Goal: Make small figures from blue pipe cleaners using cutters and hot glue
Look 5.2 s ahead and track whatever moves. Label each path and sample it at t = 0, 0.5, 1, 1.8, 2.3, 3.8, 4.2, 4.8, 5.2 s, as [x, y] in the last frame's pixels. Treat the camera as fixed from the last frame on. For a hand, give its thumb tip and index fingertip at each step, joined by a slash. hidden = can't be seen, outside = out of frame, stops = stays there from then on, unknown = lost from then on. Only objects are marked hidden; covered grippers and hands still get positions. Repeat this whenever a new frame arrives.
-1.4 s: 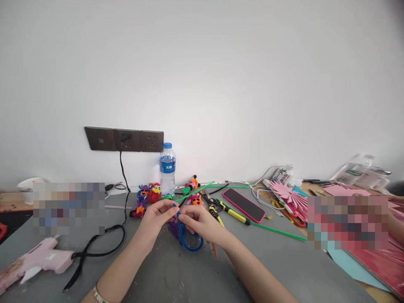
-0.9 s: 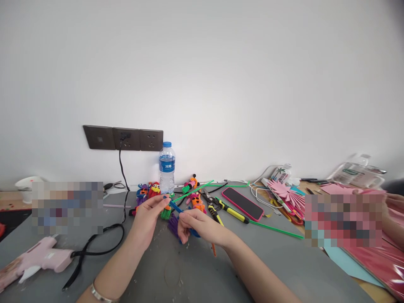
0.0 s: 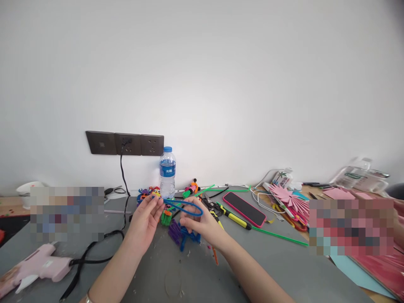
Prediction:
blue pipe cleaner: [185, 207] [196, 201] [197, 216] [186, 217] [175, 203] [173, 200] [174, 202] stops
yellow and black wire cutters: [223, 214] [223, 214] [223, 214] [223, 214] [220, 224] [214, 226] [209, 226] [202, 232] [202, 229]
left hand: [156, 201]/[154, 196] [185, 217]/[184, 211] [192, 232]/[188, 234] [186, 216]/[185, 233] [178, 207]/[177, 222] [178, 208]/[176, 216] unknown
right hand: [181, 220]/[184, 206] [195, 198]/[189, 209] [212, 187]/[207, 199] [198, 195]/[192, 209] [210, 214]/[216, 202] [206, 198]/[184, 210] [201, 202]/[185, 214] [198, 223]/[183, 218] [192, 201]/[179, 213]

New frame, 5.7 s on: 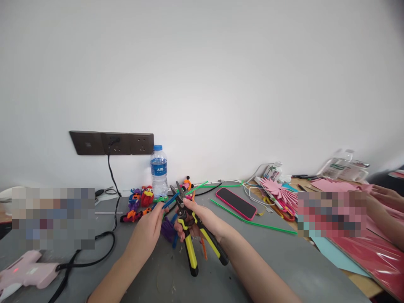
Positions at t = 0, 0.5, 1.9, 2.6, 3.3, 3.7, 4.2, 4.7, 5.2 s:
blue pipe cleaner: [170, 201] [170, 201] [172, 204] [170, 201] [165, 199] [166, 200] [167, 200] [166, 200] [158, 194]
short blue pipe cleaner piece: hidden hidden [174, 205] [173, 204] [168, 200] [170, 200] [170, 201] [170, 201] [162, 194]
yellow and black wire cutters: [192, 226] [195, 223] [214, 227] stops
orange pipe cleaner: [203, 245] hidden [193, 221] [200, 217] [209, 248] [207, 249] [205, 251] [214, 218] [191, 191]
right hand: [183, 197]/[175, 214] [185, 194]/[182, 205] [203, 200]/[201, 198] [199, 191]/[194, 197] [201, 201]/[202, 204] [202, 213]/[203, 217] [203, 221]/[203, 221] [206, 198]/[209, 200] [200, 190]/[201, 183]

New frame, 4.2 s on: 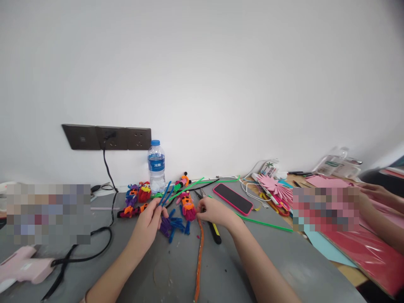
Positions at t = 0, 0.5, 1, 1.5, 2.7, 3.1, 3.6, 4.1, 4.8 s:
blue pipe cleaner: [164, 196] [163, 195] [155, 190] [171, 200] [196, 195] [201, 195] [189, 198] [189, 201] [192, 204]
short blue pipe cleaner piece: [167, 197] [167, 196] [159, 190] [168, 195] [163, 199] hidden hidden hidden hidden
orange pipe cleaner: [201, 246] [210, 214] [188, 187] [197, 188] stops
left hand: [164, 205]/[166, 206] [163, 204]/[164, 206] [156, 200]/[159, 202] [167, 206]/[169, 210] [172, 220]/[176, 221] [172, 221]/[176, 221] [172, 211]/[171, 209] [172, 210]/[167, 209] [168, 208]/[165, 206]
right hand: [200, 216]/[200, 216] [203, 194]/[206, 196] [197, 186]/[198, 179] [184, 195]/[181, 195] [184, 195]/[183, 197] [182, 196]/[187, 198] [177, 203]/[180, 204] [173, 207]/[182, 207] [173, 209]/[182, 210]

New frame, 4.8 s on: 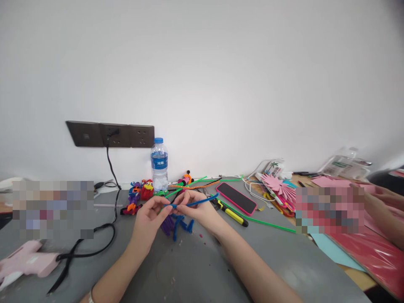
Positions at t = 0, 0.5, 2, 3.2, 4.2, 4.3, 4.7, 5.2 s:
blue pipe cleaner: [195, 203] [195, 206] [186, 202] [187, 199] [188, 198] [187, 198] [188, 198] [185, 210]
left hand: [171, 206]/[168, 204] [169, 204]/[166, 204] [176, 208]/[174, 202] [177, 208]/[172, 215] [175, 212]/[174, 212] [174, 211]/[173, 212] [171, 208]/[171, 212] [172, 205]/[171, 205]
right hand: [176, 207]/[185, 208] [179, 214]/[182, 210] [177, 219]/[179, 218] [178, 209]/[179, 208] [180, 201]/[185, 199] [179, 202]/[184, 199] [179, 202]/[184, 199] [176, 207]/[181, 212]

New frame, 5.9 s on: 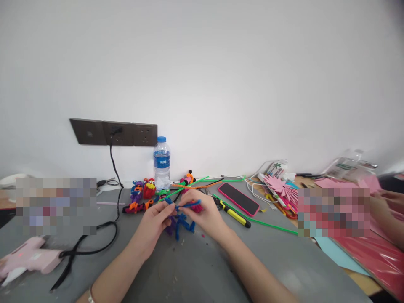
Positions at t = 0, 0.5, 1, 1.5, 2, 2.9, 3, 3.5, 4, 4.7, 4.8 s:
left hand: [177, 205]/[172, 212] [186, 223]/[179, 233] [189, 225]/[184, 231] [180, 215]/[179, 228] [176, 214]/[176, 226] [177, 209]/[177, 211] [177, 208]/[176, 210] [175, 204]/[172, 202] stops
right hand: [180, 207]/[182, 209] [181, 215]/[181, 217] [183, 216]/[185, 214] [179, 205]/[183, 204] [180, 208]/[181, 205] [177, 204]/[182, 205] [178, 202]/[181, 205] [182, 199]/[185, 203] [176, 214]/[178, 217] [175, 212]/[185, 217] [175, 212]/[185, 217]

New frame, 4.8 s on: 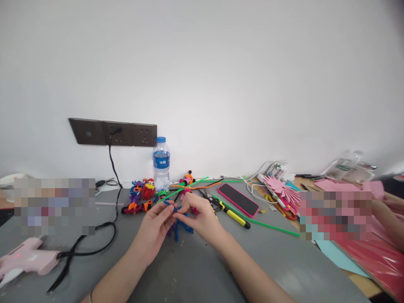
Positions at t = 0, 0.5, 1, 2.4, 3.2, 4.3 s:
blue pipe cleaner: [174, 209] [173, 208] [177, 210] [178, 210] [182, 218] [185, 215]
left hand: [175, 206]/[170, 205] [177, 207]/[171, 204] [179, 211]/[172, 212] [180, 210]/[175, 210] [187, 220]/[181, 221] [187, 218]/[183, 225]
right hand: [173, 213]/[183, 218] [178, 214]/[178, 214] [185, 208]/[184, 209] [187, 210]/[188, 212] [188, 213]/[187, 212] [187, 215]/[187, 213]

